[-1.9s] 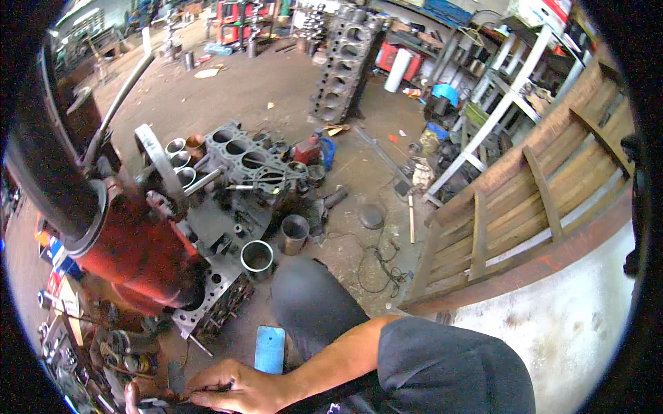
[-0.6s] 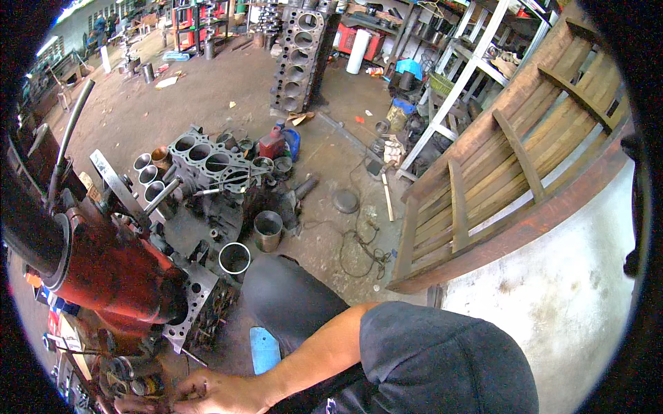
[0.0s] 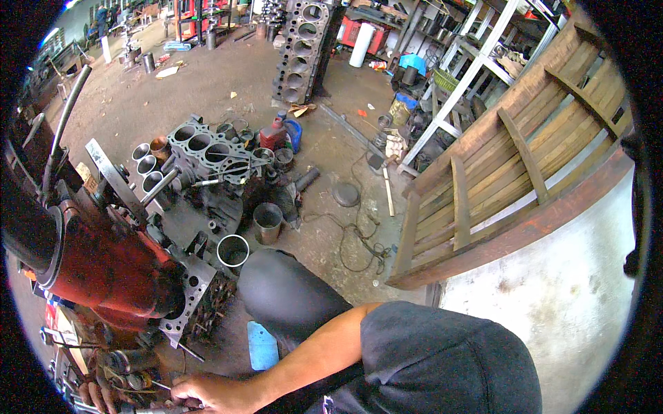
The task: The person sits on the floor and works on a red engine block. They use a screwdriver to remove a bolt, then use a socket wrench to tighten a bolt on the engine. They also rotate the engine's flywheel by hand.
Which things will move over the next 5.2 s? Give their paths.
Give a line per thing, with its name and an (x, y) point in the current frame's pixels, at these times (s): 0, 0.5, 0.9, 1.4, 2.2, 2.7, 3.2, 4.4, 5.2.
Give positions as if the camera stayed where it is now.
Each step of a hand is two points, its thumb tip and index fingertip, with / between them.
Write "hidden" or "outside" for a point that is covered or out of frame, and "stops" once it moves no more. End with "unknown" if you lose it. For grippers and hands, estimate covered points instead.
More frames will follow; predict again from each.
blue and silver setting micrometer: (140, 410) (138, 412) (133, 413) (130, 406) (134, 402) (137, 411) (137, 413) (128, 386) (120, 380)
cylindrical steel boring cutter holder: hidden hidden (87, 404) (86, 401) (88, 394) (89, 395) (89, 398) (120, 371) (120, 369)
thin metal hex key: (166, 387) (166, 389) (167, 406) (175, 402) (189, 396) outside outside (178, 377) (177, 379)
right hand: outside outside/(184, 412) outside outside (185, 408)/(193, 404) (178, 403)/outside (186, 411)/outside (175, 382)/(175, 378) (176, 385)/(176, 382)

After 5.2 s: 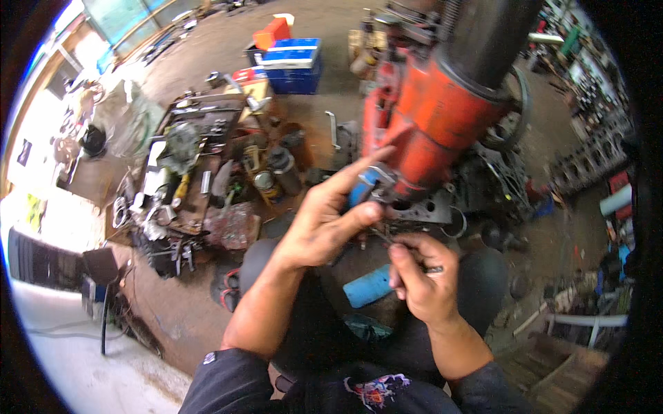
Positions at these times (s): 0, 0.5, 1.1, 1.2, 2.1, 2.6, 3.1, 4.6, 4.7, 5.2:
blue and silver setting micrometer: (365, 188) (366, 203) (368, 205) (359, 194) (354, 190) (354, 192) (362, 225) (346, 267) (344, 267) (337, 235)
cylindrical steel boring cutter holder: (384, 186) (384, 204) (380, 212) (375, 199) (374, 194) (373, 196) (359, 183) (347, 253) (345, 253) (292, 169)
thin metal hex key: (399, 248) (399, 251) (390, 254) (393, 247) (388, 229) (388, 231) (390, 232) (385, 277) (386, 277) (384, 247)
left hand: (384, 212)/(381, 152) (393, 228)/(380, 163) (391, 233)/(373, 165) (382, 211)/(363, 151) (377, 197)/(348, 154) (376, 197)/(347, 154) (348, 174)/(348, 138) (353, 287)/(336, 202) (353, 284)/(334, 199) (266, 165)/(296, 122)
right hand: (395, 251)/(389, 248) (390, 253)/(383, 248) (380, 256)/(378, 248) (388, 251)/(381, 240) (377, 235)/(381, 219) (375, 236)/(382, 223) (391, 244)/(385, 224) (376, 282)/(360, 269) (378, 280)/(361, 266) (364, 269)/(360, 258)

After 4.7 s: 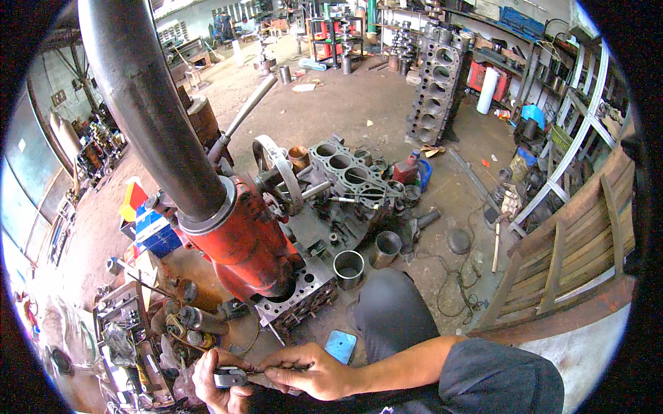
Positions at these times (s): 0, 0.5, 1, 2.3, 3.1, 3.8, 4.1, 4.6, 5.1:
blue and silver setting micrometer: (236, 380) (224, 364) (233, 338) (242, 339) (241, 328) (240, 339) (248, 332) (217, 298) (127, 275)
cylindrical steel boring cutter holder: (230, 372) (168, 341) (158, 331) (158, 330) (155, 331) (154, 335) (158, 335) (150, 362) (145, 377)
thin metal hex key: (278, 367) (263, 348) (259, 357) (251, 376) (248, 371) (245, 377) hidden hidden hidden
left hand: (249, 387)/(202, 344) (151, 348)/(153, 309) (141, 339)/(146, 304) (138, 340)/(142, 303) (135, 339)/(140, 305) (134, 342)/(137, 307) (136, 338)/(147, 306) (143, 347)/(125, 325) (140, 359)/(124, 337)
right hand: (270, 374)/(256, 371) (258, 371)/(255, 365) (264, 375)/(273, 376) (267, 363)/(269, 385) (263, 359)/(266, 382) (261, 370)/(267, 389) (256, 371)/(265, 377) (194, 339)/(201, 330) (129, 307)/(130, 296)

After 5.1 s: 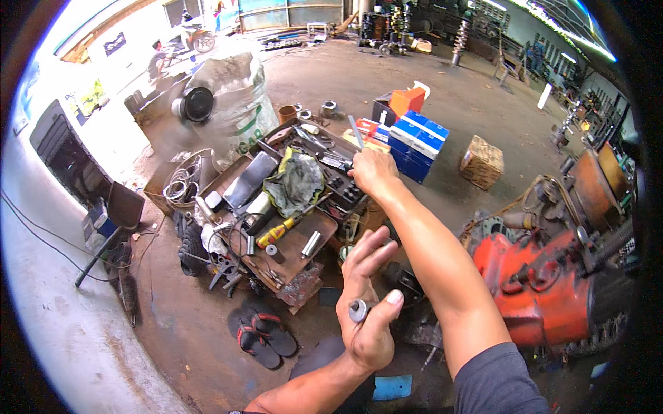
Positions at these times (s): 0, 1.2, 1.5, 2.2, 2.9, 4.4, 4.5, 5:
cylindrical steel boring cutter holder: (358, 309) (465, 334) (484, 361) (498, 358) (473, 346) stops
yellow-handled screwdriver: (276, 233) (276, 233) (276, 233) hidden hidden (426, 330) stops
left hand: (400, 302)/(393, 243) (466, 344)/(471, 290) (480, 375)/(498, 323) (287, 213)/(275, 202) (268, 161)/(262, 148) (424, 339)/(415, 326) (426, 337)/(413, 327) (428, 331)/(414, 322)
right hand: (351, 173)/(364, 168) (470, 342)/(473, 326) (472, 370)/(484, 352) (493, 367)/(502, 355) (473, 355)/(478, 350) (461, 348)/(469, 346) (465, 346)/(475, 340) (466, 343)/(478, 338)

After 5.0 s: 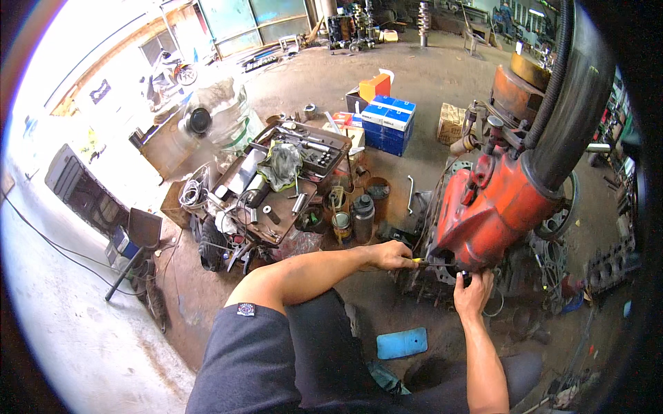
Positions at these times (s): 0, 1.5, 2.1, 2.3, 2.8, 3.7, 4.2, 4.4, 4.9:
left hand: (417, 267)/(405, 264) (420, 262)/(403, 261) (420, 261)/(402, 262) (420, 260)/(402, 261) (418, 259)/(401, 265) (415, 258)/(410, 263) (415, 253)/(411, 268) (413, 254)/(411, 268) (410, 256)/(411, 267)

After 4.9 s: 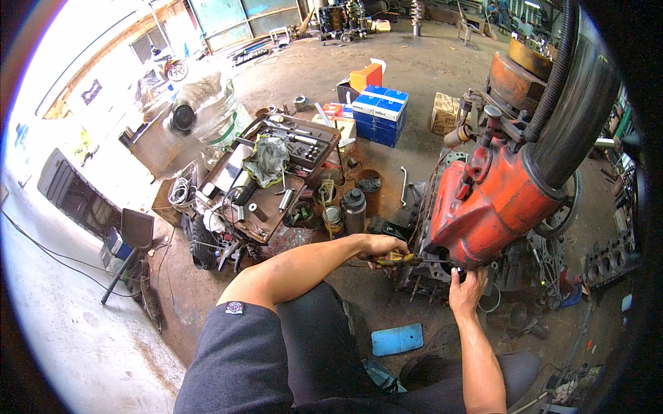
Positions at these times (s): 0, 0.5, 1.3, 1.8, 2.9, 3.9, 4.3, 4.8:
yellow-handled screwdriver: (397, 260) (394, 257) (396, 257) (406, 256) (407, 263) (385, 239) (283, 176) (288, 192)
left hand: (403, 252)/(404, 263) (405, 252)/(401, 264) (406, 252)/(398, 269) (405, 262)/(396, 259) (411, 273)/(393, 271) (383, 246)/(367, 236) (293, 182)/(280, 174) (287, 157)/(278, 141)
right hand: (454, 274)/(465, 262) (455, 273)/(466, 262) (454, 273)/(465, 264) (454, 274)/(466, 261) (456, 274)/(466, 261) (494, 310)/(511, 292) (515, 332)/(521, 326) (606, 210)/(592, 195)

